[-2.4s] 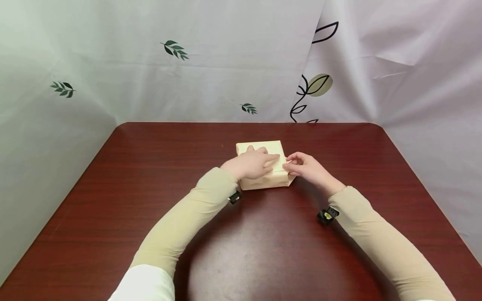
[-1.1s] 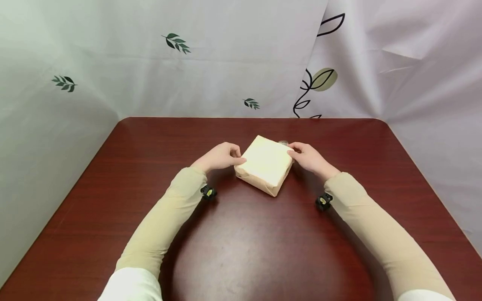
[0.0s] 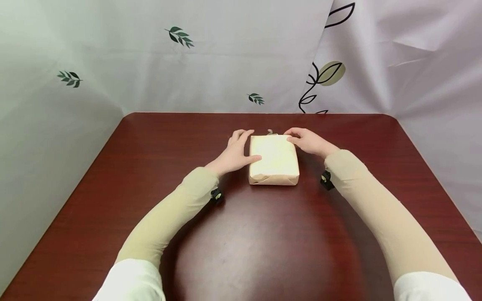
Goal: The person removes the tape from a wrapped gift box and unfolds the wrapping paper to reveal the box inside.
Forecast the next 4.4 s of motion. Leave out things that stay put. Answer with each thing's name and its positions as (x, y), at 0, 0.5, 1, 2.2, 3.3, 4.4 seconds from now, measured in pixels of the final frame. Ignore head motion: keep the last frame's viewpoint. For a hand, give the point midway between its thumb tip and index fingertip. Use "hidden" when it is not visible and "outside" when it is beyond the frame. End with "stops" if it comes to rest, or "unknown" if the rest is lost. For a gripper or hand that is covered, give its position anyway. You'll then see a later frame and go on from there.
left hand: (254, 143) (264, 144) stops
right hand: (283, 137) (285, 134) (289, 129) (285, 151) stops

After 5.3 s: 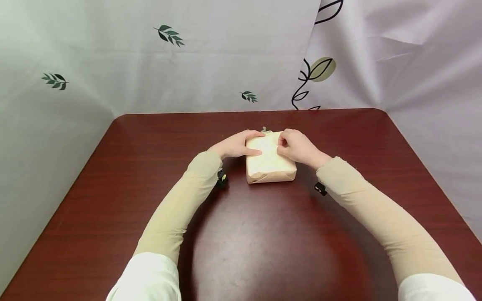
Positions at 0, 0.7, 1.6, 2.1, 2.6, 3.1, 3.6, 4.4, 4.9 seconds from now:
right hand: (280, 147) (277, 149) (282, 146) (284, 144) (286, 143) (289, 144) (291, 146) (294, 145) (299, 144)

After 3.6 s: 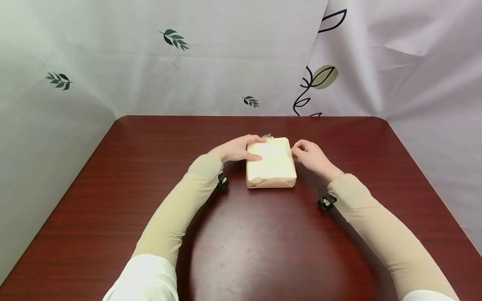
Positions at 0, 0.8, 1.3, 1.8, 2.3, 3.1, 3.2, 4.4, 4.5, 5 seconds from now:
left hand: (261, 151) (262, 150) (261, 151) (264, 150) (269, 156) stops
right hand: (292, 151) (296, 150) (300, 149) (298, 149) (295, 149) (298, 151) (299, 152) (305, 153) (306, 153) (312, 142)

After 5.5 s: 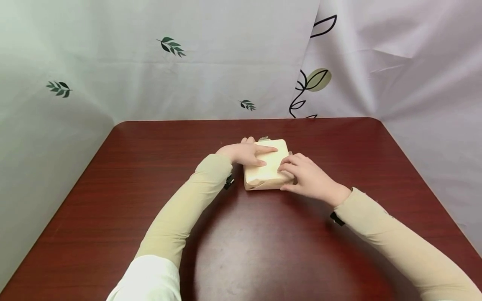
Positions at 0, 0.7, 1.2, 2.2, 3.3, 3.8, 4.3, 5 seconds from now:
left hand: (269, 158) (266, 157) (262, 161) (260, 159) stops
right hand: (279, 181) (290, 170) (292, 152) (284, 147) (276, 150) stops

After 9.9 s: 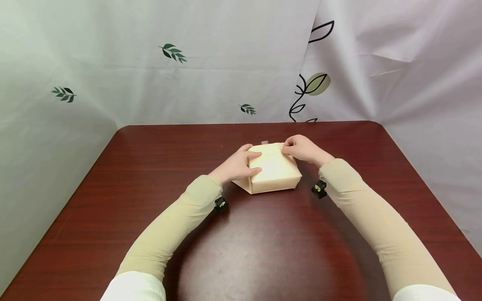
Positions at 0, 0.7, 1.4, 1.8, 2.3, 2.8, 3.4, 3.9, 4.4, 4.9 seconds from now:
right hand: (282, 152) (280, 152) (281, 153) (283, 152) (285, 150) (287, 148) (290, 151) (289, 150) (292, 149) (296, 149)

